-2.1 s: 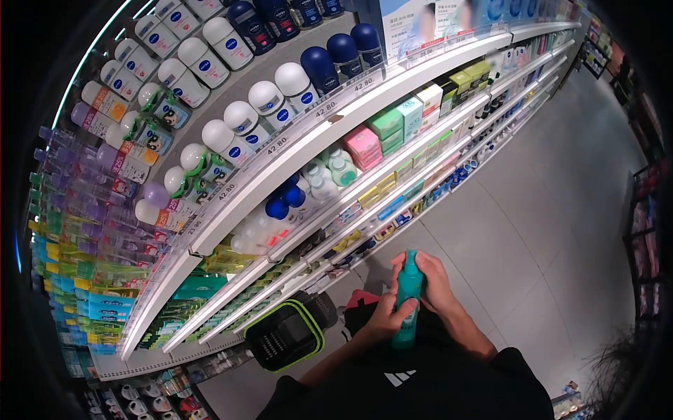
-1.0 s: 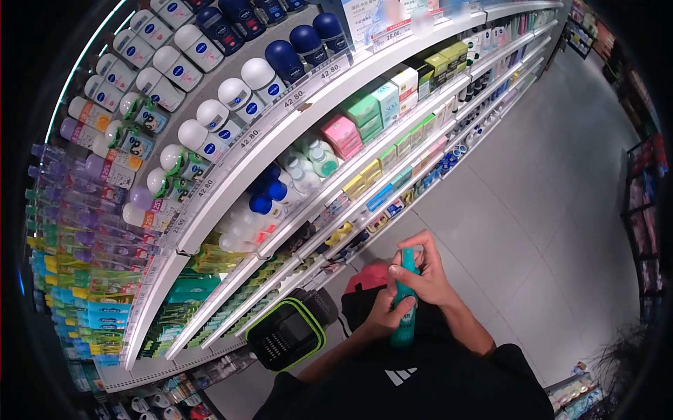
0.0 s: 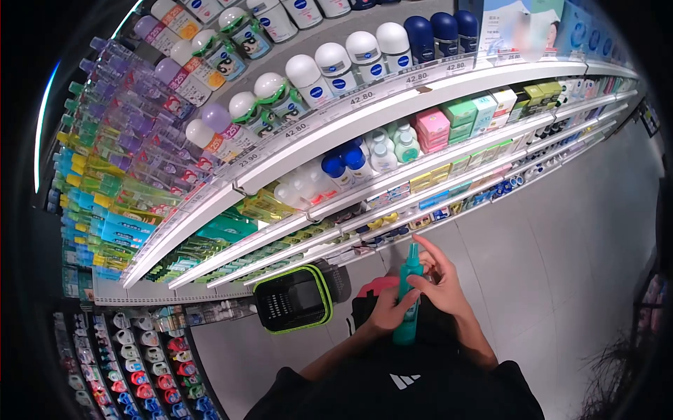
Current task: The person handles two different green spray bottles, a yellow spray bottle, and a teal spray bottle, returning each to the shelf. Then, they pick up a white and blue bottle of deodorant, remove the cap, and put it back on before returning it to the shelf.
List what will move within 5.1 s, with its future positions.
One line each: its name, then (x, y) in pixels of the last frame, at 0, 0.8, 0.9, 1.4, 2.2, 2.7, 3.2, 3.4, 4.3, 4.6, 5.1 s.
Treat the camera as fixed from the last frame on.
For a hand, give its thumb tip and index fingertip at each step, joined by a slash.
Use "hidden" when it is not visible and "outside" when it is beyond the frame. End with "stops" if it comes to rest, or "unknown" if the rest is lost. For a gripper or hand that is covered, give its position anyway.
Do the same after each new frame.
teal spray bottle: (408, 295) (330, 276) (306, 266) (239, 240) (236, 225) (242, 221) stops
yellow-green spray bottle with green top: hidden (270, 205) (270, 205) (270, 205) (270, 205) (270, 205) (270, 205) (275, 205) (266, 278) (271, 306) (272, 322)
left hand: (416, 292)/(417, 299) (328, 292)/(320, 277) (304, 291)/(282, 271) (266, 299)/(258, 287) (252, 290)/(249, 282) (254, 287)/(253, 279) (260, 288)/(259, 279) (260, 290)/(260, 281) (259, 301)/(263, 290) (241, 328)/(262, 310) (241, 340)/(270, 338)
right hand: (409, 281)/(415, 235) (301, 286)/(292, 261) (275, 284)/(266, 260) (224, 260)/(211, 245) (221, 238)/(212, 224) (224, 226)/(220, 212) (250, 215)/(251, 199) (249, 211)/(251, 191) (236, 282)/(231, 262) (228, 310)/(225, 293) (229, 303)/(223, 302)

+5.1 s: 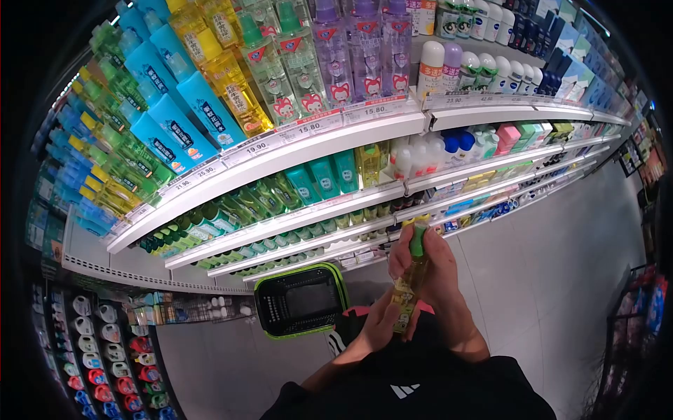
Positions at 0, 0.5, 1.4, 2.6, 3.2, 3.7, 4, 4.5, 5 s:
yellow-green spray bottle with green top: (409, 281) (411, 291) (402, 291) (437, 234) (413, 215) (418, 156) (405, 156) (392, 155) (391, 161)
left hand: (394, 301)/(414, 298) (398, 305)/(413, 303) (388, 307)/(406, 303) (419, 254)/(437, 263) (406, 235)/(411, 234) (414, 243)/(397, 227) (422, 248)/(412, 233) (419, 248)/(410, 235) (417, 239)/(407, 227)
right hand: (431, 230)/(402, 237) (438, 231)/(405, 232) (387, 263)/(400, 230) (427, 200)/(437, 172) (420, 205)/(419, 178) (426, 166)/(429, 146) (417, 165)/(415, 148) (397, 160)/(397, 151) (404, 154)/(411, 149)

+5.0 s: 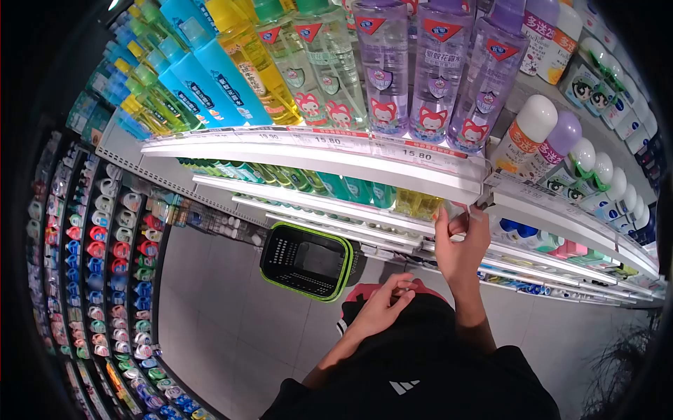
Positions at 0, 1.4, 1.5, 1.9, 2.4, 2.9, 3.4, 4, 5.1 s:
yellow-green spray bottle with green top: (409, 202) (408, 263) (397, 285) (404, 311) (414, 320) (409, 321) (403, 322) (400, 307) (405, 208)
left hand: (409, 295)/(410, 276) (400, 300)/(375, 266) (402, 307)/(379, 270) (411, 338)/(411, 331) (419, 347)/(416, 344) (412, 350)/(413, 346) (407, 350)/(412, 352) (405, 337)/(408, 334) (376, 282)/(379, 269)
right hand: (443, 212)/(454, 210) (407, 270)/(400, 265) (403, 282)/(398, 278) (421, 294)/(436, 278) (461, 296)/(432, 302) (457, 289)/(419, 294) (402, 316)/(428, 277) (405, 307)/(425, 262) (397, 222)/(392, 202)

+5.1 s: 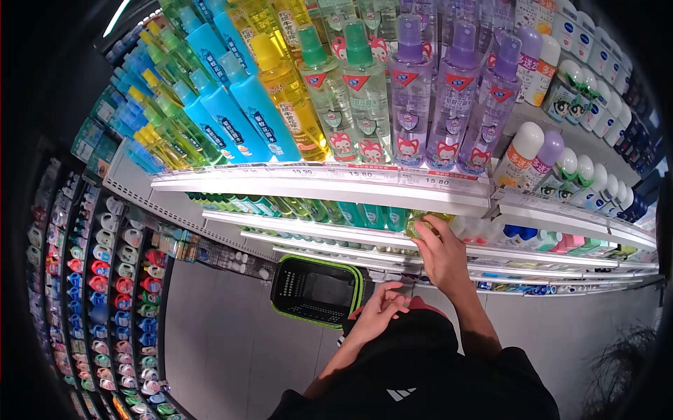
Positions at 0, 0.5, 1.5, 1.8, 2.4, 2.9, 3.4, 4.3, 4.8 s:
white pump bottle with red label: (459, 226) (459, 226) (459, 226) (466, 232) (479, 246) (492, 260) (494, 316) (491, 334) (510, 324)
frosted plastic cap: (462, 220) (462, 220) (462, 220) (468, 228) (481, 244) (493, 260) (511, 311) (502, 315) (521, 302)
left hand: (400, 298)/(401, 286) (382, 308)/(386, 296) (438, 290)/(442, 269) (483, 261)/(483, 232) (483, 237)/(479, 219) (496, 268)/(502, 247) (515, 318)/(520, 295) (506, 316)/(510, 299) (522, 306)/(529, 270)
right hand: (418, 240)/(415, 223) (421, 231)/(422, 210) (425, 316)/(433, 298) (465, 318)/(467, 306) (530, 312)/(529, 302) (529, 312)/(533, 294) (485, 331)/(484, 309) (495, 325)/(483, 320) (525, 305)/(503, 320)

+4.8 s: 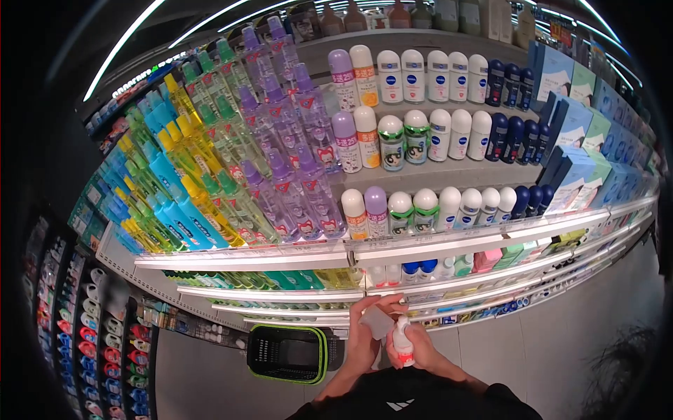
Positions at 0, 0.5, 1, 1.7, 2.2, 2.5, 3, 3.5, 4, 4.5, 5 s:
white pump bottle with red label: (403, 343) (429, 336) (415, 341) (417, 342) (414, 343) (411, 345) (410, 345) (406, 340) (405, 335) (388, 319) (366, 288)
frosted plastic cap: (376, 321) (392, 320) (399, 313) (415, 318) (412, 318) (409, 319) (405, 330) (400, 329) (397, 326) (376, 314) (360, 291)
left hand: (365, 323)/(382, 296) (378, 325)/(393, 292) (396, 313)/(399, 291) (419, 328)/(423, 303) (417, 325)/(419, 305) (412, 325)/(414, 307) (414, 349)/(410, 314) (414, 346)/(408, 316) (402, 342)/(398, 313) (387, 328)/(373, 300) (366, 297)/(357, 284)
right hand: (405, 325)/(389, 341) (440, 312)/(412, 334) (423, 320)/(403, 340) (432, 312)/(400, 330) (430, 315)/(402, 318) (423, 315)/(399, 320) (412, 326)/(394, 339) (405, 330)/(392, 342) (397, 335)/(396, 334) (415, 341)/(415, 328) (449, 344)/(448, 335)

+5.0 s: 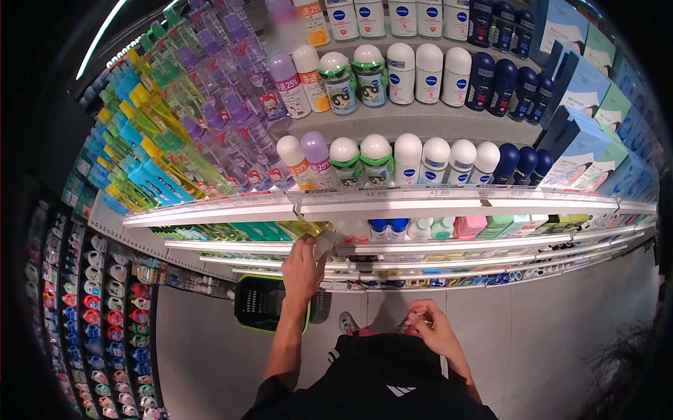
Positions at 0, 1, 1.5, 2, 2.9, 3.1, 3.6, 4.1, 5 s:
white pump bottle with red label: (323, 244) (340, 231) (332, 229) stops
frosted plastic cap: (317, 247) hidden hidden (328, 225) stops
white pump bottle with red label: hidden hidden (347, 231) (377, 267) (418, 312) (414, 312) (399, 321) (389, 331) (380, 333)
frosted plastic cap: hidden hidden (348, 229) (366, 253) (426, 288) (423, 288) (418, 287) (393, 305) (380, 306)
left hand: (324, 254)/(312, 240) (337, 237)/(335, 214) (352, 239)/(340, 221) (365, 255)/(349, 235) (413, 292)/(422, 275) (410, 288)/(418, 274) (383, 286)/(422, 287) (386, 298)/(406, 296) (376, 299)/(404, 305)
right hand: (411, 318)/(412, 307) (463, 322)/(461, 315) (463, 315)/(462, 308) (446, 309)/(447, 292) (424, 289)/(415, 279) (424, 285)/(415, 275) (446, 284)/(417, 272) (399, 301)/(389, 294) (389, 299)/(376, 299)

